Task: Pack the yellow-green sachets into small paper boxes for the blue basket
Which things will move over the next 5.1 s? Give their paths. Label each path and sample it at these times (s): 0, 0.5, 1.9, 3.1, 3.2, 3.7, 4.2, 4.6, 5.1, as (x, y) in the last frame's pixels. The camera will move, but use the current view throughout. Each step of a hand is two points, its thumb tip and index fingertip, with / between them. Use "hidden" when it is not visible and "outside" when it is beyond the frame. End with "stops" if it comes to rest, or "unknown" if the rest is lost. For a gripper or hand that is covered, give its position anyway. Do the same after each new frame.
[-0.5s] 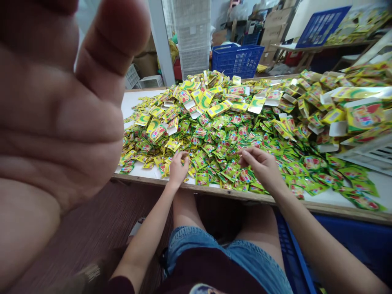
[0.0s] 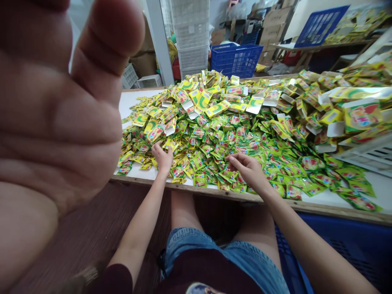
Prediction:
small yellow-green paper box: (156, 133) (156, 133) (156, 133) (156, 133) (152, 130) (155, 151) (174, 173) (180, 175) (189, 179)
bunch of yellow-green sachets: hidden hidden hidden hidden hidden (209, 163) (205, 162) (202, 159) (210, 156)
left hand: (169, 148)/(164, 142) (170, 148)/(165, 142) (168, 150)/(164, 147) (156, 140)/(148, 131) (156, 136)/(150, 128) (166, 154)/(159, 151) (183, 175)/(184, 169) (187, 176)/(188, 175) (198, 181)/(197, 180)
right hand: (229, 158)/(226, 161) (228, 159)/(226, 163) (229, 164)/(225, 167) (202, 162)/(200, 163) (199, 162)/(197, 163) (210, 156)/(211, 155) (202, 163)/(204, 163) (197, 165)/(194, 161) (210, 158)/(210, 154)

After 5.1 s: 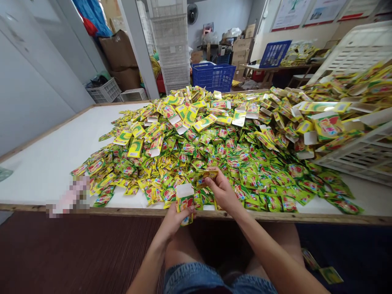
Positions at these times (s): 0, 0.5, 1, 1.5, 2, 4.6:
small yellow-green paper box: (186, 204) (202, 206) (206, 207) (210, 214) (224, 217) (235, 200)
bunch of yellow-green sachets: (206, 176) (220, 184) (223, 188) (224, 193) (231, 197) hidden
left hand: (196, 206)/(194, 203) (216, 212)/(209, 209) (223, 213)/(215, 213) (226, 215)/(218, 214) (241, 222)/(233, 226) unknown
right hand: (207, 178)/(206, 174) (218, 188)/(217, 183) (224, 192)/(223, 186) (226, 196)/(224, 192) (239, 205)/(233, 202) (245, 196)/(241, 186)

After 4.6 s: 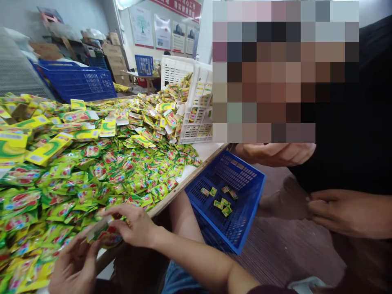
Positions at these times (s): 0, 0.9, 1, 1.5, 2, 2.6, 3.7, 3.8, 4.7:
small yellow-green paper box: (105, 235) (98, 241) (100, 240) (102, 242) (103, 240) (104, 233) (103, 236) (102, 237) (99, 243)
right hand: (111, 224)/(102, 217) (116, 228)/(107, 229) (119, 228)/(107, 231) (122, 235)/(110, 226) (121, 233)/(109, 224) (120, 233)/(108, 223) (118, 234)/(108, 223) (117, 234)/(108, 225) (118, 235)/(109, 228)

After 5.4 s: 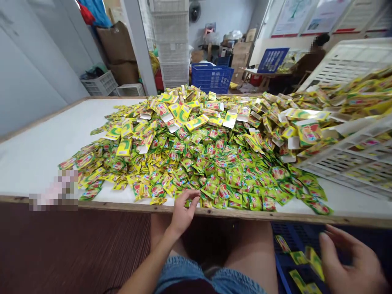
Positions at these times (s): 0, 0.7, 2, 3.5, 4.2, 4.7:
small yellow-green paper box: (197, 123) (195, 123) (144, 197) (160, 187) (197, 207) (205, 203)
bunch of yellow-green sachets: hidden hidden (195, 182) (211, 188) (208, 184) (212, 193)
left hand: (198, 198)/(200, 195) (194, 198)/(195, 197) (150, 197)/(146, 190) (168, 187)/(167, 185) (207, 211)/(203, 210) (216, 209)/(213, 206)
right hand: (309, 226)/(310, 216) (195, 123)/(201, 119) (185, 198)/(186, 190) (209, 189)/(207, 189) (215, 190)/(212, 178) (216, 195)/(209, 185)

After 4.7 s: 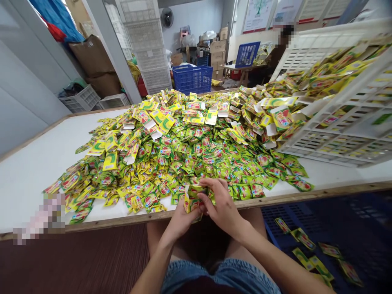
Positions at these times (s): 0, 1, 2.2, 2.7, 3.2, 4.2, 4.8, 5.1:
small yellow-green paper box: (194, 203) (197, 197) (198, 201) (202, 199) (221, 209) (279, 236) stops
small yellow-green paper box: (167, 123) (167, 123) (167, 123) (167, 123) (167, 123) (146, 222) (123, 207) (135, 205)
left hand: (205, 206)/(203, 204) (192, 192)/(192, 184) (195, 193)/(196, 192) (198, 201)/(198, 195) (161, 133)/(156, 131) (147, 214)/(151, 206) (134, 192)/(130, 190) (145, 192)/(146, 186)
right hand: (202, 193)/(194, 185) (205, 193)/(201, 185) (202, 194)/(199, 194) (208, 199)/(202, 195) (265, 209)/(262, 204) (164, 207)/(160, 196) (180, 184)/(182, 184) (181, 190)/(181, 188)

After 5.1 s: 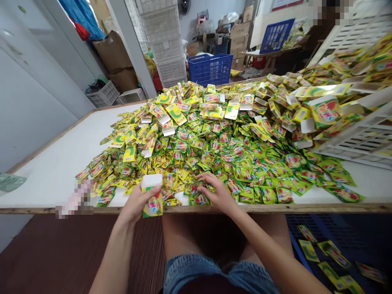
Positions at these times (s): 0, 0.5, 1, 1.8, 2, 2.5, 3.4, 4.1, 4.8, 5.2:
small yellow-green paper box: (153, 197) (193, 196) (207, 208) (214, 196) (215, 193) (215, 197) (214, 199) hidden hidden hidden
bunch of yellow-green sachets: (198, 187) (216, 182) (210, 189) hidden hidden hidden hidden hidden hidden hidden
small yellow-green paper box: (168, 127) (168, 127) (168, 127) (168, 127) (168, 127) (168, 127) (168, 127) (168, 127) (169, 122) (195, 200)
left hand: (162, 186)/(163, 180) (200, 186)/(202, 181) (223, 202)/(219, 197) (229, 199)/(227, 191) (228, 199)/(222, 187) (210, 201)/(209, 195) (209, 196)/(210, 194) (169, 168)/(165, 160) (169, 130)/(166, 128) (207, 205)/(200, 188)
right hand: (198, 187)/(198, 185) (218, 184)/(216, 176) (218, 188)/(211, 184) (225, 195)/(216, 191) (227, 196)/(218, 193) (223, 201)/(222, 194) (219, 198)/(216, 195) (301, 211)/(295, 203) (237, 197)/(233, 188) (201, 217)/(195, 212)

